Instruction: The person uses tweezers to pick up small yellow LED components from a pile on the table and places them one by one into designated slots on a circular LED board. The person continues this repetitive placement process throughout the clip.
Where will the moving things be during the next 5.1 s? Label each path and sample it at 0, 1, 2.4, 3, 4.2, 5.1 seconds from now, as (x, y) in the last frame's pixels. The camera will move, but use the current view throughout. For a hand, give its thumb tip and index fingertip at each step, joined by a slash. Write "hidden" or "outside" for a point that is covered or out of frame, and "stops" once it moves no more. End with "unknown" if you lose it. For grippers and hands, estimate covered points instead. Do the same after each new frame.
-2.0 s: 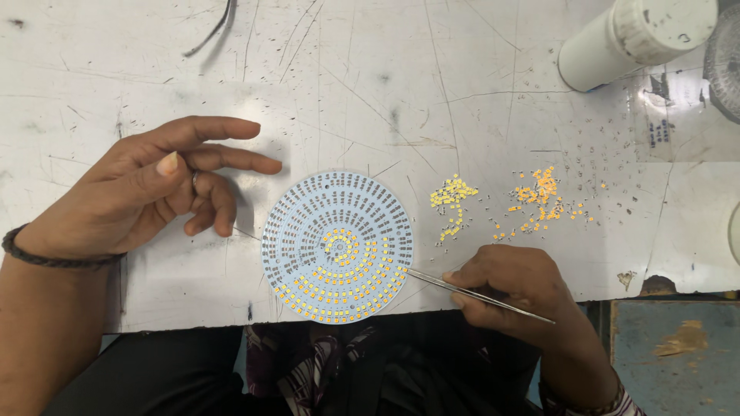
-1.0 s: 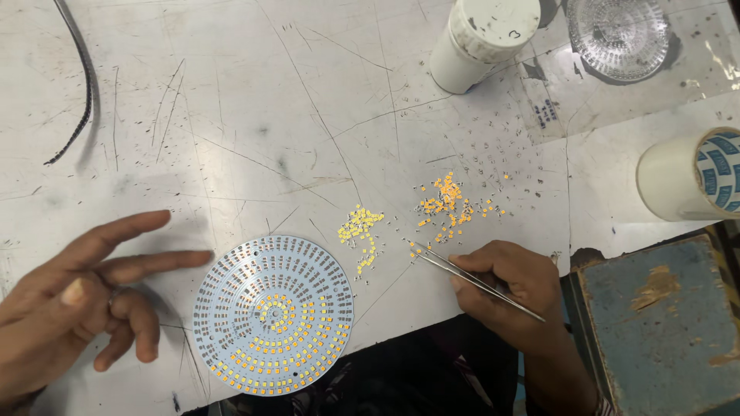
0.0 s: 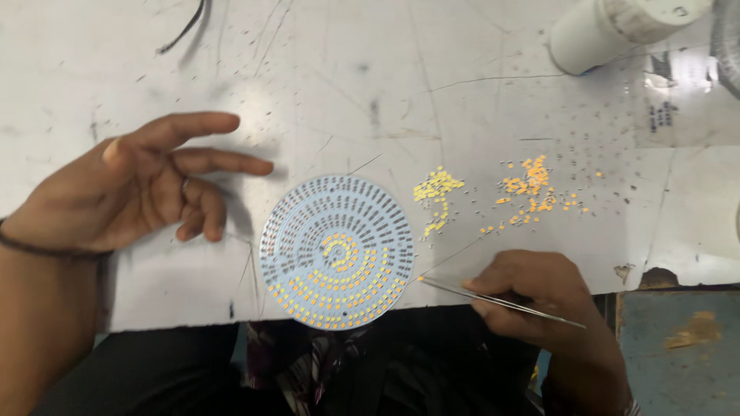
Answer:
metal tweezers: (503, 303) (497, 290) (483, 293) (471, 301) (495, 285) (506, 248)
right hand: (482, 303)/(479, 288) (469, 286)/(470, 269) (460, 291)/(458, 272) (448, 301)/(448, 285) (472, 290)/(470, 271) (479, 244)/(482, 229)

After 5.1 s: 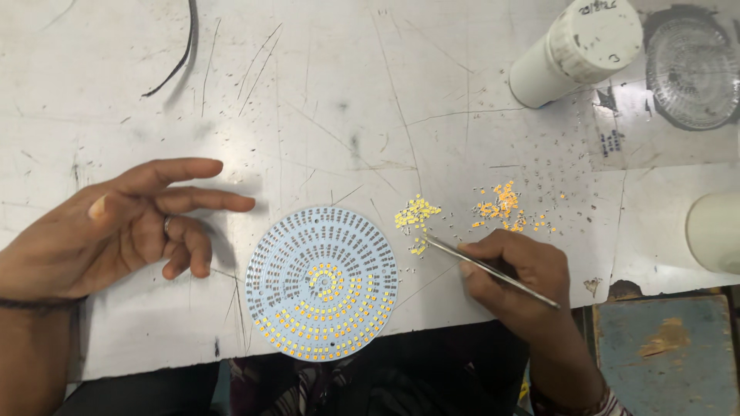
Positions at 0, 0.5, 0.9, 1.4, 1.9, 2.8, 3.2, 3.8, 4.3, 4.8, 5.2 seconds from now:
metal tweezers: (490, 270) (486, 276) (469, 302) (462, 301) (510, 316) (536, 289) (535, 287) (463, 303) (488, 292) (484, 252) (492, 262)
left hand: (120, 192)/(218, 170) (118, 196)/(215, 171) (120, 197)/(220, 171) (124, 200)/(220, 168) (116, 179)/(215, 160) (118, 156)/(197, 163) (116, 162)/(204, 163) (122, 181)/(220, 160) (113, 182)/(219, 159) (124, 147)/(209, 140) (96, 161)/(130, 157)
right hand: (465, 268)/(467, 253) (463, 271)/(464, 255) (450, 311)/(446, 295) (442, 306)/(442, 294) (488, 312)/(489, 295) (511, 283)/(514, 266) (511, 278)/(512, 264) (446, 308)/(442, 292) (462, 296)/(459, 281) (464, 259)/(460, 246) (472, 266)/(469, 254)

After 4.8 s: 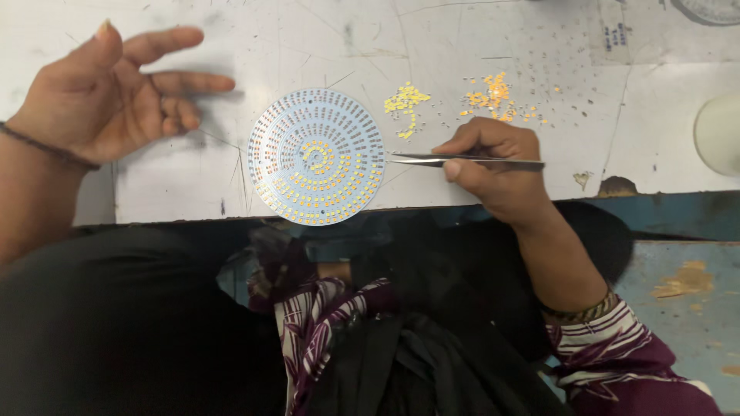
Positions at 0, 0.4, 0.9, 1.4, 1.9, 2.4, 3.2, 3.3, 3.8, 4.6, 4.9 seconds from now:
metal tweezers: (468, 162) (477, 173) (527, 151) (520, 179) (445, 198) (520, 219) (521, 199) (535, 198) (522, 205) (520, 201) (471, 230)
circular LED board: (317, 156) (317, 156) (317, 156) (317, 156) (307, 160) (323, 180) stops
left hand: (107, 34)/(195, 46) (95, 63)/(136, 75) (180, 117)/(182, 95) (200, 126)/(212, 107) (205, 98)/(209, 71) (208, 97)/(216, 59) (230, 119)/(244, 91) (229, 126)/(245, 94) (235, 124)/(251, 94) (232, 121)/(243, 93) (225, 111)/(246, 77)
right hand: (446, 169)/(444, 157) (455, 177)/(453, 165) (517, 146)/(508, 141) (528, 176)/(507, 177) (446, 197)/(425, 196) (500, 213)/(498, 202) (498, 181)/(503, 174) (510, 180)/(514, 174) (500, 189)/(510, 178) (502, 182)/(510, 174) (452, 213)/(461, 210)

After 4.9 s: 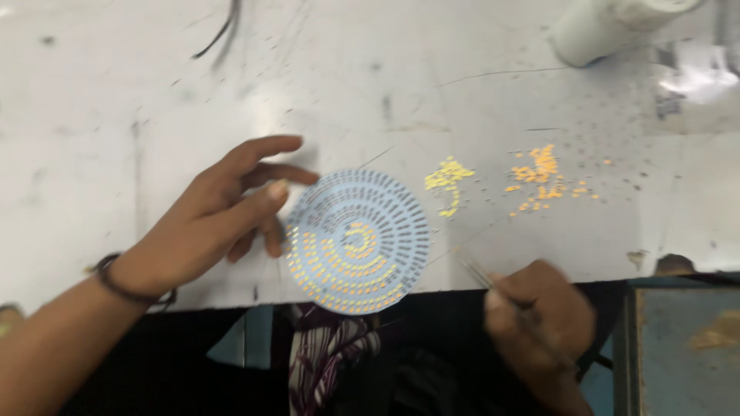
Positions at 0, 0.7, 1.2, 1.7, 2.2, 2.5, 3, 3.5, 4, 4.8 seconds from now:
metal tweezers: (513, 309) (430, 340) (555, 289) (574, 277) (573, 276) (568, 277) (563, 273) (557, 273) (559, 271) (450, 327)
left hand: (273, 192)/(289, 149) (278, 193)/(292, 150) (283, 195)/(297, 150) (277, 189)/(289, 152) (270, 188)/(282, 151) (270, 186)/(282, 149) (274, 185)/(285, 149) (279, 187)/(289, 151) (282, 184)/(286, 152) (290, 190)/(298, 147)
right hand: (493, 289)/(503, 286) (412, 320)/(420, 317) (533, 266)/(545, 260) (555, 257)/(569, 246) (551, 258)/(565, 245) (546, 261)/(561, 246) (541, 256)/(557, 244) (535, 257)/(550, 243) (539, 256)/(552, 242) (429, 311)/(438, 303)

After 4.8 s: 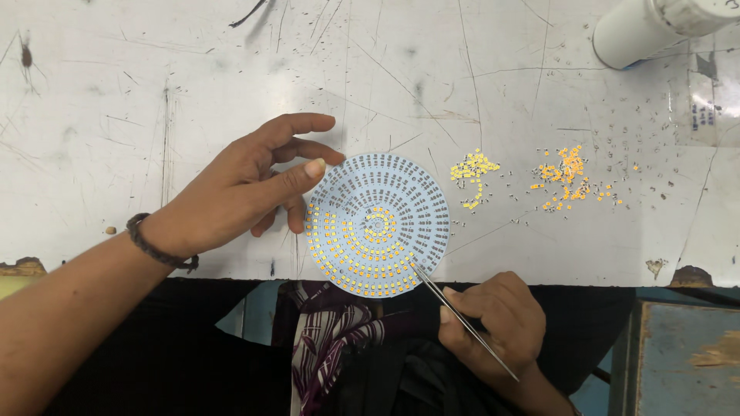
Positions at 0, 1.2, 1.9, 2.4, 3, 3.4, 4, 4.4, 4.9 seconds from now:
metal tweezers: (465, 322) (617, 260) (590, 259) (579, 274) (555, 275) (551, 269) (483, 314) (479, 312) (535, 268)
left hand: (317, 166)/(325, 123) (310, 166)/(322, 127) (306, 166)/(314, 130) (304, 165)/(310, 130) (306, 165)/(315, 129) (312, 165)/(324, 124) stops
right hand: (444, 304)/(455, 297) (600, 241)/(610, 233) (567, 246)/(577, 231) (552, 269)/(558, 250) (530, 270)/(540, 247) (528, 267)/(535, 243) (455, 296)/(469, 289) (454, 293)/(466, 286) (513, 253)/(521, 239)

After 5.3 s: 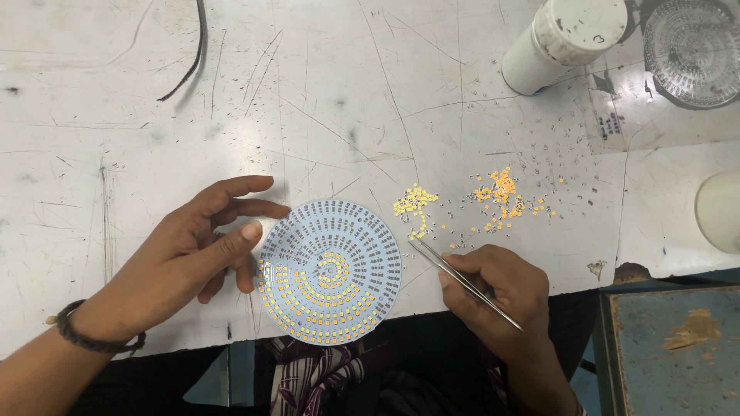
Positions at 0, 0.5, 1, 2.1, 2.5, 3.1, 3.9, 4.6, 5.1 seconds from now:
metal tweezers: (466, 284) (434, 331) (438, 325) (470, 291) (464, 287) (455, 287) (417, 326) (420, 316) (474, 284)
right hand: (446, 275)/(452, 258) (412, 327)/(413, 309) (418, 317)/(421, 298) (449, 280)/(455, 267) (444, 278)/(451, 260) (432, 280)/(440, 258) (392, 319)/(398, 303) (395, 313)/(397, 295) (453, 274)/(459, 259)

